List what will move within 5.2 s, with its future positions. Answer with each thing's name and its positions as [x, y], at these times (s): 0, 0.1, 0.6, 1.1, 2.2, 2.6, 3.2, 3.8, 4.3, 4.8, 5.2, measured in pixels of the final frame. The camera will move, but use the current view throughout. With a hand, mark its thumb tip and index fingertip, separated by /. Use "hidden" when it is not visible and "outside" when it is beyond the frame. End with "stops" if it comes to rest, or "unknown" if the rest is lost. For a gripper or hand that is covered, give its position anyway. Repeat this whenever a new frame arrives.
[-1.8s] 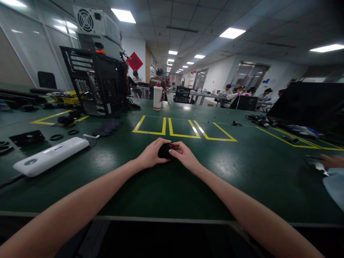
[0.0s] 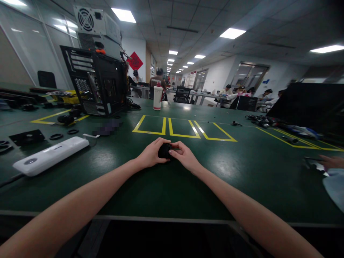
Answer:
small black lens module: [165, 151] [164, 151] [165, 151] [165, 151] [165, 150] [165, 151] [165, 151] [152, 151] [146, 148] [147, 147] [150, 148]
left hand: [169, 160]/[171, 144] [169, 159]/[171, 143] [168, 160]/[172, 143] [169, 160]/[171, 143] [169, 160]/[171, 143] [169, 160]/[171, 143] [168, 160]/[171, 143] [156, 160]/[159, 142] [149, 156]/[153, 139] [150, 155]/[154, 138] [153, 158]/[157, 140]
right hand: [171, 153]/[170, 147] [170, 156]/[171, 148] [170, 155]/[171, 148] [171, 152]/[170, 147] [171, 150]/[169, 146] [171, 150]/[170, 147] [171, 150]/[170, 148] [158, 155]/[157, 148] [152, 146]/[152, 142] [153, 145]/[153, 143] [155, 146]/[154, 142]

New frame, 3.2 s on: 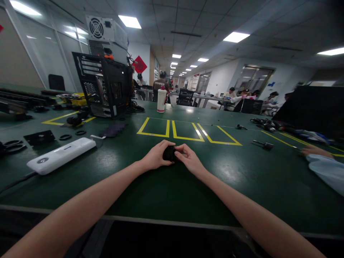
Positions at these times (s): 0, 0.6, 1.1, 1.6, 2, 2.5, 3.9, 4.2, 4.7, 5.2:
small black lens module: [169, 153] [157, 154] [151, 150] [152, 149] [155, 150] stops
left hand: [173, 163]/[176, 146] [161, 162]/[164, 145] [154, 158]/[158, 142] [154, 157]/[158, 140] [157, 160]/[161, 142] [156, 159]/[161, 142] [157, 162]/[161, 145] stops
right hand: [176, 153]/[175, 151] [163, 157]/[162, 150] [157, 148]/[157, 145] [158, 148]/[158, 145] [160, 149]/[159, 144] [160, 151]/[159, 147] [158, 153]/[159, 148] stops

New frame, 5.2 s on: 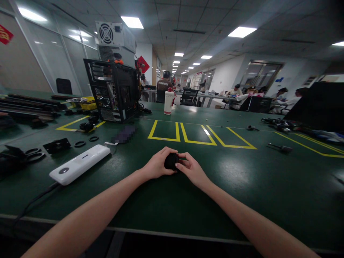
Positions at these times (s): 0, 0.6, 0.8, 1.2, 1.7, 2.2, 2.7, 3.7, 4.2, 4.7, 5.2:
small black lens module: [171, 161] [171, 161] [171, 161] [171, 161] [179, 160] stops
left hand: [175, 171]/[178, 153] [176, 172]/[178, 154] [175, 172]/[178, 153] [176, 172]/[178, 154] [183, 171]/[185, 152] stops
right hand: [177, 165]/[177, 158] [178, 162]/[177, 158] [178, 163]/[178, 160] [178, 161]/[178, 156] [185, 160]/[183, 155] [186, 165]/[185, 156] [188, 164]/[187, 159] [187, 165]/[186, 158] [187, 164]/[185, 156] [186, 162]/[184, 154] [187, 161]/[185, 155]

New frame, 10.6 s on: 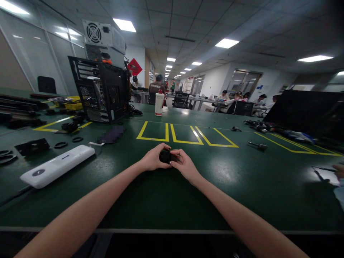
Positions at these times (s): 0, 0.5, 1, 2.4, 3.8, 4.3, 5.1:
right hand: [172, 163]/[172, 154] [172, 163]/[170, 151] [173, 163]/[169, 152] [174, 165]/[169, 154] [169, 169]/[168, 152] [169, 168]/[168, 154] [182, 155]/[180, 151]

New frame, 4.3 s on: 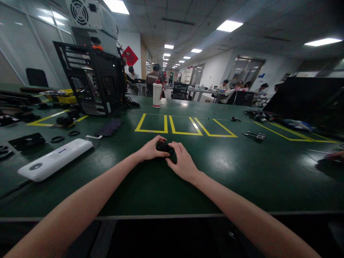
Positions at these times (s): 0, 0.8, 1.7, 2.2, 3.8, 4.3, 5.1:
small black lens module: [162, 147] [163, 145] [158, 171] [112, 206] hidden [67, 187] [172, 141]
left hand: [169, 155]/[167, 141] [171, 152]/[167, 139] [165, 184]/[165, 161] [120, 220]/[127, 188] unknown
right hand: [168, 158]/[167, 145] [181, 145]/[179, 142] [168, 171]/[166, 162] [115, 216]/[123, 199] [152, 224]/[145, 209] [165, 223]/[156, 213] [177, 144]/[175, 140]

